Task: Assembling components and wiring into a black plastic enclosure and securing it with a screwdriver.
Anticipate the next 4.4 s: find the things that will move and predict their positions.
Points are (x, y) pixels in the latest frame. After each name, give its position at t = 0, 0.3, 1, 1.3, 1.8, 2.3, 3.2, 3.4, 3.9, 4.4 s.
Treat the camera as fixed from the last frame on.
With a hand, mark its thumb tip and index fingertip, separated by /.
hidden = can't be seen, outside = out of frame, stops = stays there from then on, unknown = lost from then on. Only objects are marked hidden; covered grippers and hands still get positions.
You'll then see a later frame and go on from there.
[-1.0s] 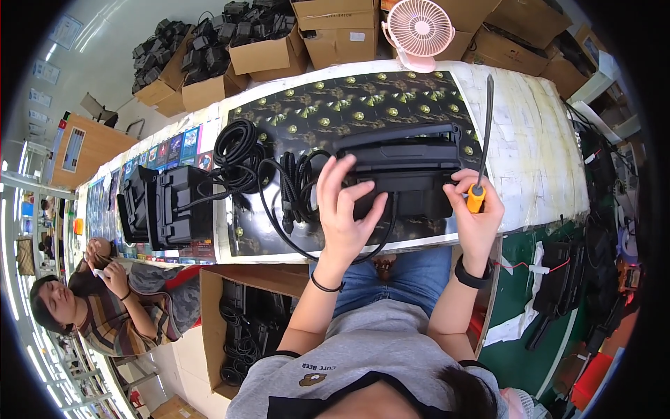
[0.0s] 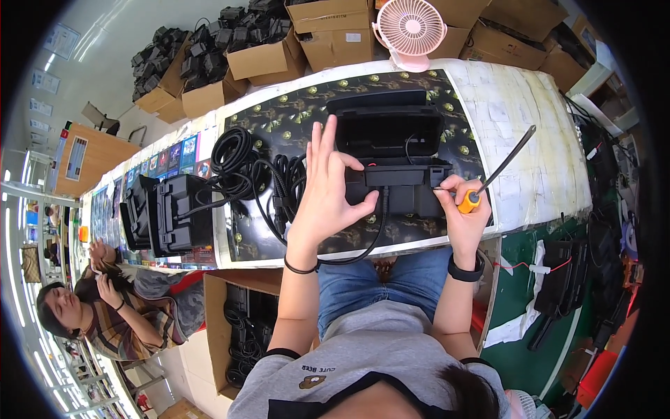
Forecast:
black plastic enclosure with lid and cable: (396, 176) (392, 173) (391, 199) (390, 192) (392, 179) (389, 167) (392, 167) (388, 172) (362, 168) (347, 145)
yellow-handled screwdriver: (491, 178) (493, 179) (506, 246) (504, 235) (483, 140) (473, 120) (451, 118) (451, 119) (416, 112) (436, 160)
left hand: (370, 191)/(355, 161) (382, 185)/(351, 117) (380, 240)/(351, 226) (375, 228)/(349, 213) (366, 201)/(345, 164) (360, 171)/(345, 152) (381, 211)/(355, 150) (376, 216)/(362, 166) (355, 210)/(333, 180) (334, 187)/(318, 162)
right hand: (436, 191)/(457, 197) (436, 192)/(457, 199) (442, 245)/(465, 249) (440, 231)/(466, 237) (441, 166)/(460, 169) (432, 142)/(449, 147) (430, 145)/(434, 129) (426, 152)/(429, 128) (394, 149)/(392, 120) (434, 181)/(435, 159)

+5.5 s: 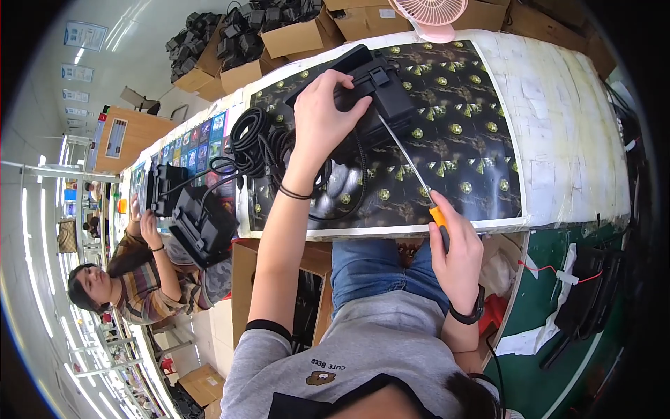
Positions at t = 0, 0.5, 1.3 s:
yellow-handled screwdriver: (421, 183) (401, 168) (402, 172)
left hand: (366, 103)/(348, 86) (338, 121)/(300, 93) (347, 124)/(308, 95)
right hand: (435, 224)/(438, 193) (421, 205)/(417, 176) (423, 212)/(408, 185)

